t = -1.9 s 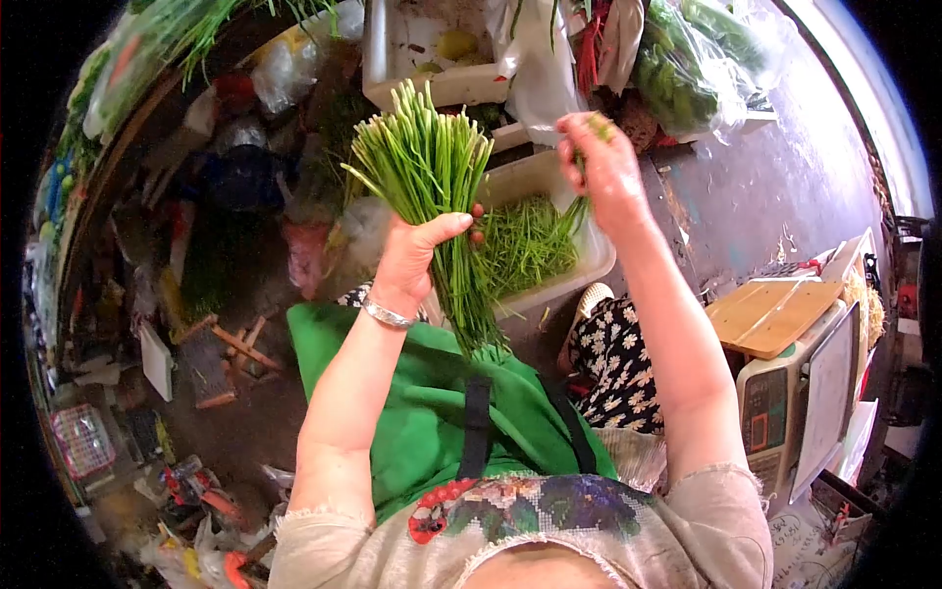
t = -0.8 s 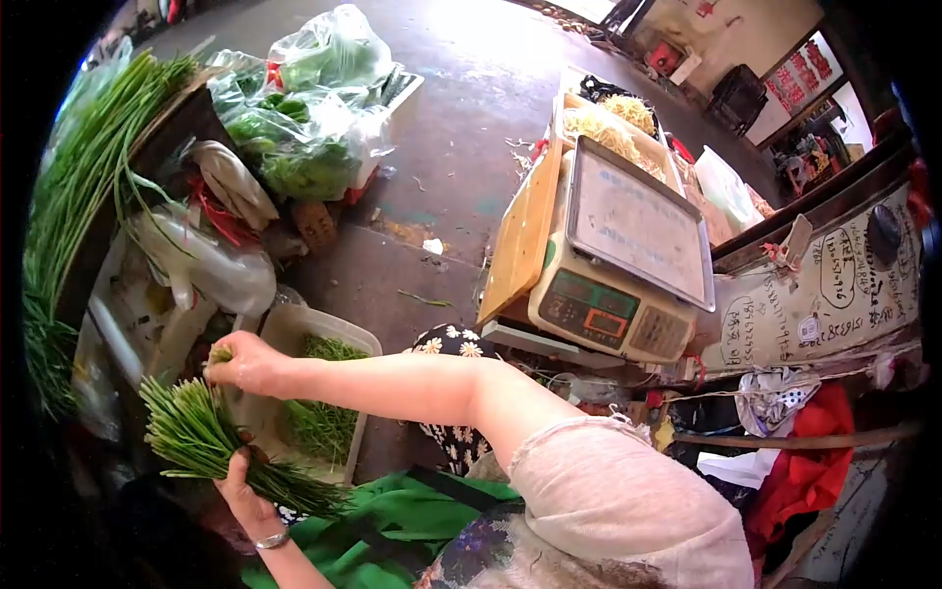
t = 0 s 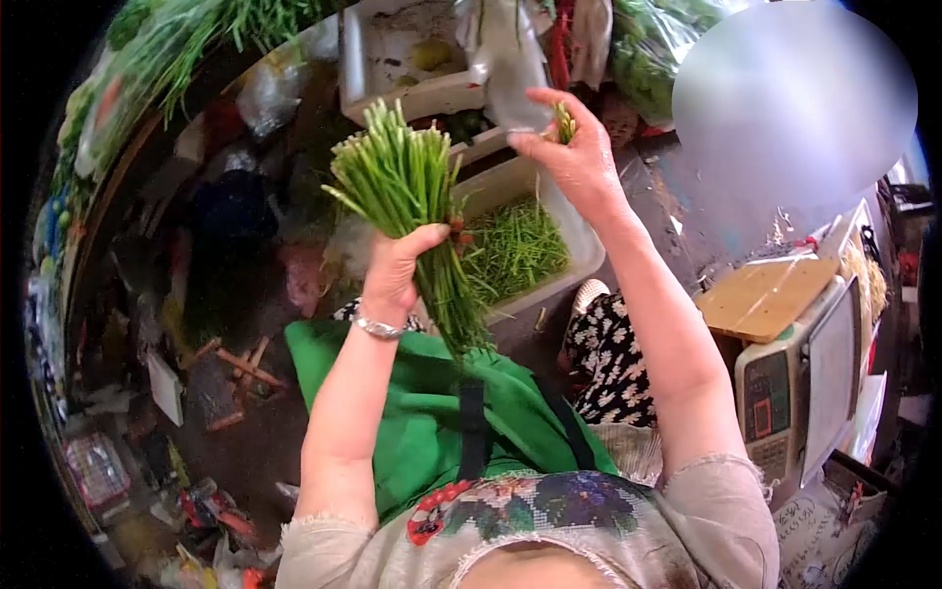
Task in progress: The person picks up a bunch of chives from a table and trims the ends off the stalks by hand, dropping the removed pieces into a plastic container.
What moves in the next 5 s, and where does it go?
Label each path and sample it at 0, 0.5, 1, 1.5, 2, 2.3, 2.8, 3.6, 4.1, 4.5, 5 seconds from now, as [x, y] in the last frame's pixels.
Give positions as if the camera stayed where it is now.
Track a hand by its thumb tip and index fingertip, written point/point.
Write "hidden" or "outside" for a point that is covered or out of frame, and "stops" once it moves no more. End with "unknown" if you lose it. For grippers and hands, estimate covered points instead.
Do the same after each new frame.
large bunch of chives: [417, 218] [414, 221] [415, 219] [411, 228] [423, 227] [404, 219] [397, 218] [406, 219] [399, 222] [407, 223] [412, 225]
small bunch of chives: [562, 140] [550, 189] [560, 187] [575, 158] [525, 213] [534, 206] [564, 186] [527, 207] [597, 158] [537, 196] [571, 162]
left hand: [446, 230]/[440, 197] [445, 238]/[435, 200] [441, 234]/[439, 205] [422, 232]/[435, 193] [430, 233]/[450, 205] [427, 226]/[424, 204] [420, 223]/[414, 200] [433, 227]/[423, 195] [425, 228]/[418, 199] [432, 231]/[418, 195] [433, 237]/[438, 204]
right hand: [516, 139]/[526, 104] [513, 133]/[512, 139] [540, 120]/[533, 125] [571, 97]/[565, 107] [479, 172]/[479, 176] [484, 166]/[493, 173] [508, 162]/[522, 165] [497, 154]/[496, 158] [597, 86]/[584, 87] [491, 156]/[484, 149] [570, 97]/[555, 114]

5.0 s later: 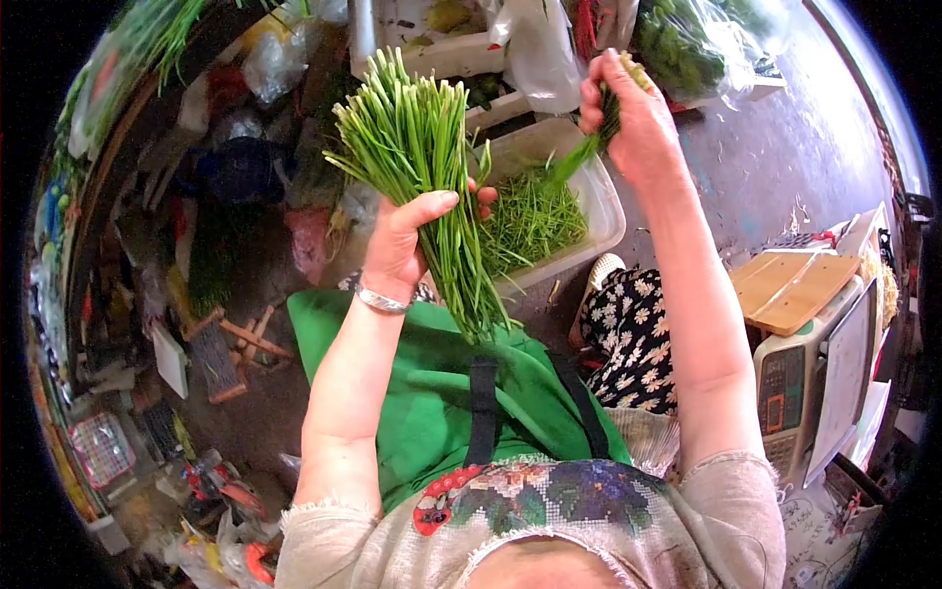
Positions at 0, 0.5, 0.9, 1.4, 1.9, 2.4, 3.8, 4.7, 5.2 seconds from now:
large bunch of chives: [427, 186] [434, 184] [428, 183] [434, 189] [431, 187] [428, 189] [439, 201] [423, 184] [412, 180]
small bunch of chives: [602, 125] [563, 165] [564, 159] [574, 181] [568, 174] [607, 131] [560, 194] [547, 189] [595, 148]
left hand: [450, 199]/[455, 163] [460, 198]/[461, 171] [453, 198]/[448, 164] [447, 201]/[462, 169] [453, 202]/[458, 181] [444, 205]/[454, 167] [427, 201]/[481, 162] [447, 187]/[447, 166] [440, 188]/[432, 167]
right hand: [603, 57]/[586, 74] [524, 113]/[526, 119] [530, 108]/[528, 116] [521, 116]/[528, 125] [532, 101]/[539, 115] [607, 69]/[597, 82] [516, 121]/[504, 139] [499, 138]/[507, 138] [558, 85]/[557, 86]

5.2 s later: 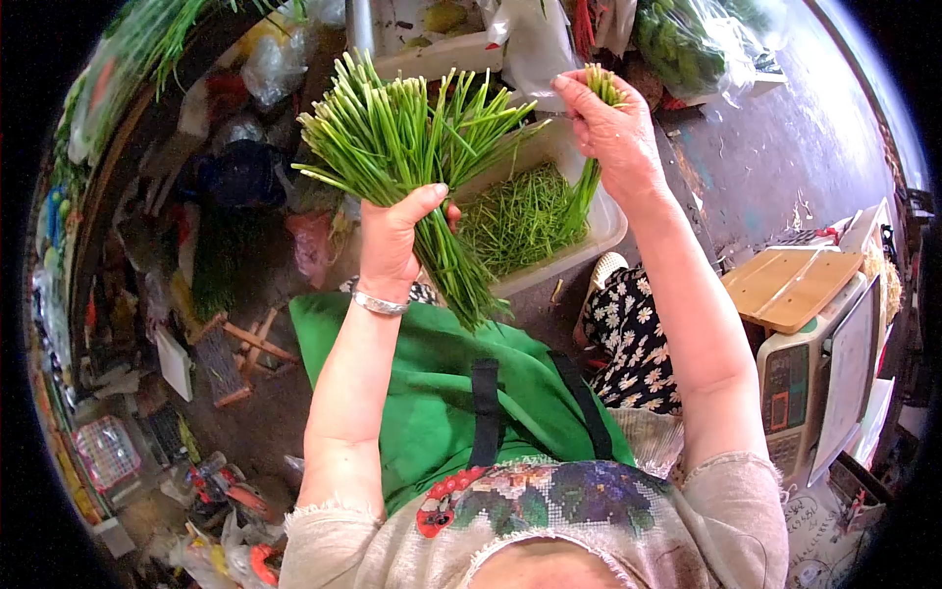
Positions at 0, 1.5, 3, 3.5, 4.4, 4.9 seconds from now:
large bunch of chives: [412, 183] [402, 179] [390, 180] [402, 186] [412, 191] [415, 183]
small bunch of chives: [595, 147] [580, 159] [522, 190] [635, 111] [520, 231] [589, 130]
left hand: [440, 190]/[432, 169] [431, 182]/[419, 162] [402, 172]/[403, 172] [411, 175]/[421, 165] [415, 182]/[434, 168] [429, 183]/[432, 170]
right hand: [556, 85]/[555, 85] [523, 120]/[526, 123] [505, 126]/[486, 117] [642, 47]/[626, 58] [487, 152]/[467, 169] [589, 74]/[573, 83]

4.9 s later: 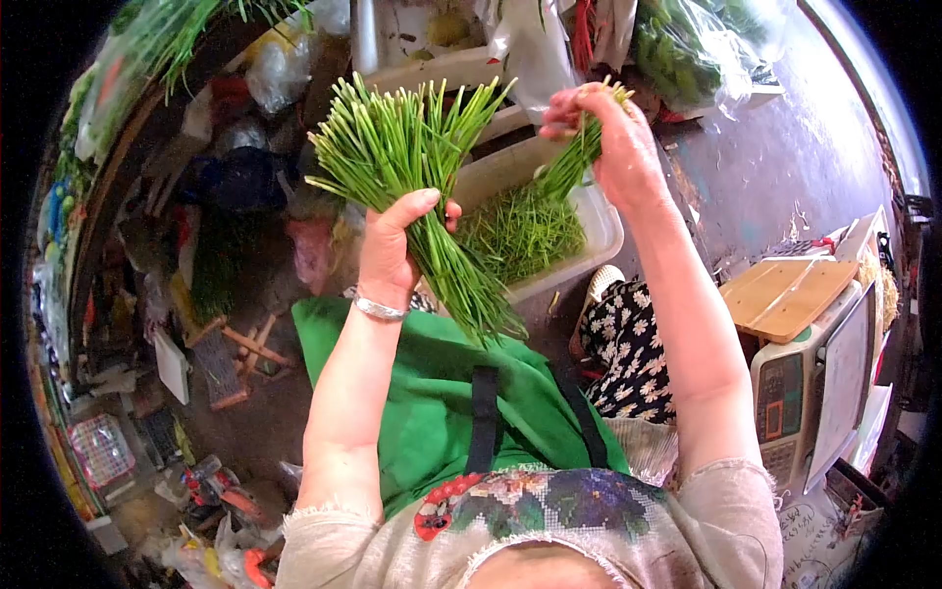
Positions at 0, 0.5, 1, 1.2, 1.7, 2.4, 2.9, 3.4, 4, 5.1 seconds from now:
large bunch of chives: [415, 194] [422, 193] [402, 189] [396, 190] [400, 189] [378, 190] [385, 192] [409, 194] [418, 190] [420, 188]
small bunch of chives: [584, 144] [550, 180] [581, 165] [583, 167] [582, 164] [593, 159] [564, 173] [557, 181] [542, 177] [543, 176]
left hand: [428, 195]/[432, 182] [449, 196]/[437, 166] [428, 190]/[418, 167] [422, 188]/[410, 165] [429, 190]/[420, 164] [398, 181]/[388, 159] [406, 186]/[405, 163] [435, 198]/[433, 171] [455, 199]/[438, 162] [455, 202]/[440, 163]
right hand: [585, 90]/[569, 98] [516, 127]/[524, 132] [567, 94]/[561, 104] [576, 89]/[568, 101] [590, 80]/[566, 95] [616, 74]/[584, 78] [560, 98]/[534, 115] [548, 103]/[531, 118] [521, 119]/[519, 126] [540, 104]/[507, 106]

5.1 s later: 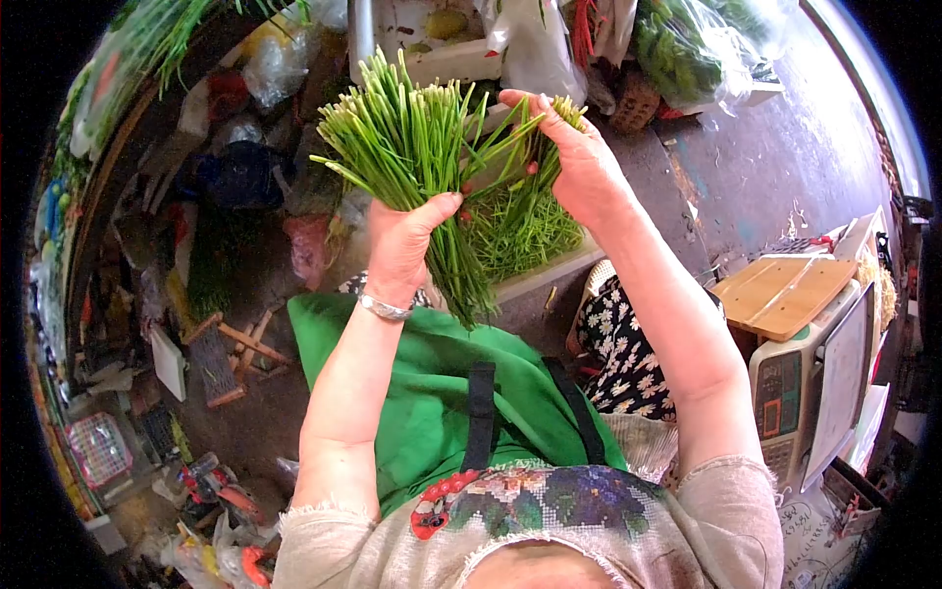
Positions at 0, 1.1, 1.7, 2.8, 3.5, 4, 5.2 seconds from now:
large bunch of chives: [418, 183] [408, 186] [410, 186] [429, 195] [360, 189] [366, 194] [395, 193]
small bunch of chives: [543, 171] [569, 178] [592, 146] [551, 194] [617, 145] [511, 276] [564, 173]
left hand: [454, 196]/[438, 157] [440, 200]/[436, 172] [442, 199]/[435, 170] [459, 214]/[458, 178] [375, 189]/[375, 143] [369, 185]/[375, 140] [413, 197]/[433, 146]
right hand: [541, 98]/[507, 100] [547, 99]/[542, 109] [592, 77]/[584, 82] [510, 119]/[509, 131] [632, 76]/[630, 80] [465, 206]/[454, 221] [514, 135]/[510, 127]

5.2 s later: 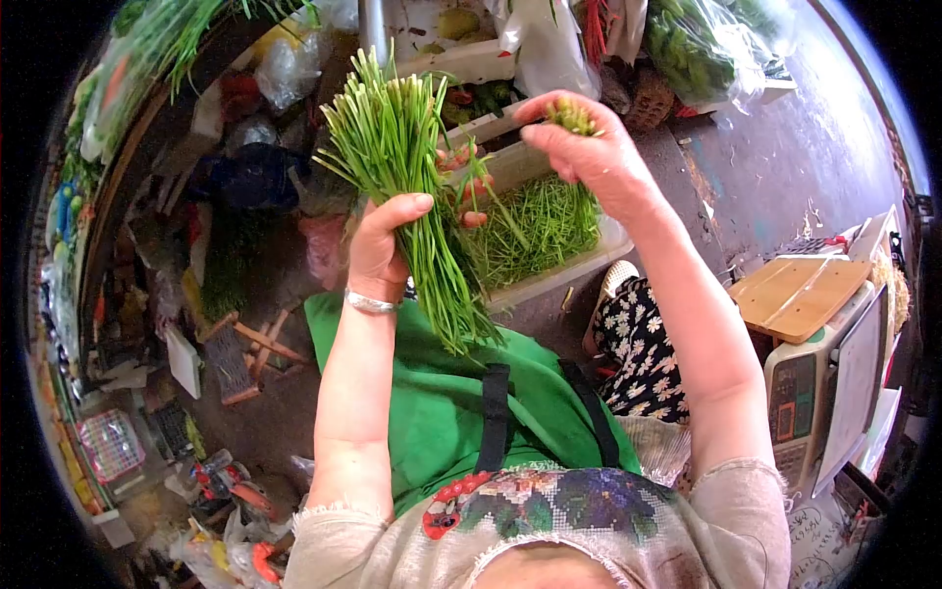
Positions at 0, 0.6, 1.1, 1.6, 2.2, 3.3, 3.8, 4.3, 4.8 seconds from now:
large bunch of chives: [409, 194] [427, 197] [421, 198] [430, 201] [408, 196] [416, 187] [405, 181] [419, 179] [394, 187]
small bunch of chives: [578, 174] [543, 189] [570, 166] [556, 179] [618, 161] [568, 180] [577, 164] [599, 152] [581, 181]
left hand: [427, 198]/[446, 147] [441, 198]/[462, 147] [440, 203]/[461, 154] [446, 213]/[474, 164] [416, 203]/[442, 157] [452, 190]/[443, 166] [443, 191]/[429, 163] [457, 196]/[448, 172] [421, 183]/[418, 161]
right hand: [528, 135]/[524, 127] [499, 171]/[493, 165] [526, 152]/[527, 137] [512, 169]/[510, 161] [559, 149]/[567, 130] [530, 119]/[529, 126] [516, 126]/[516, 102] [558, 108]/[559, 105] [525, 151]/[525, 126]

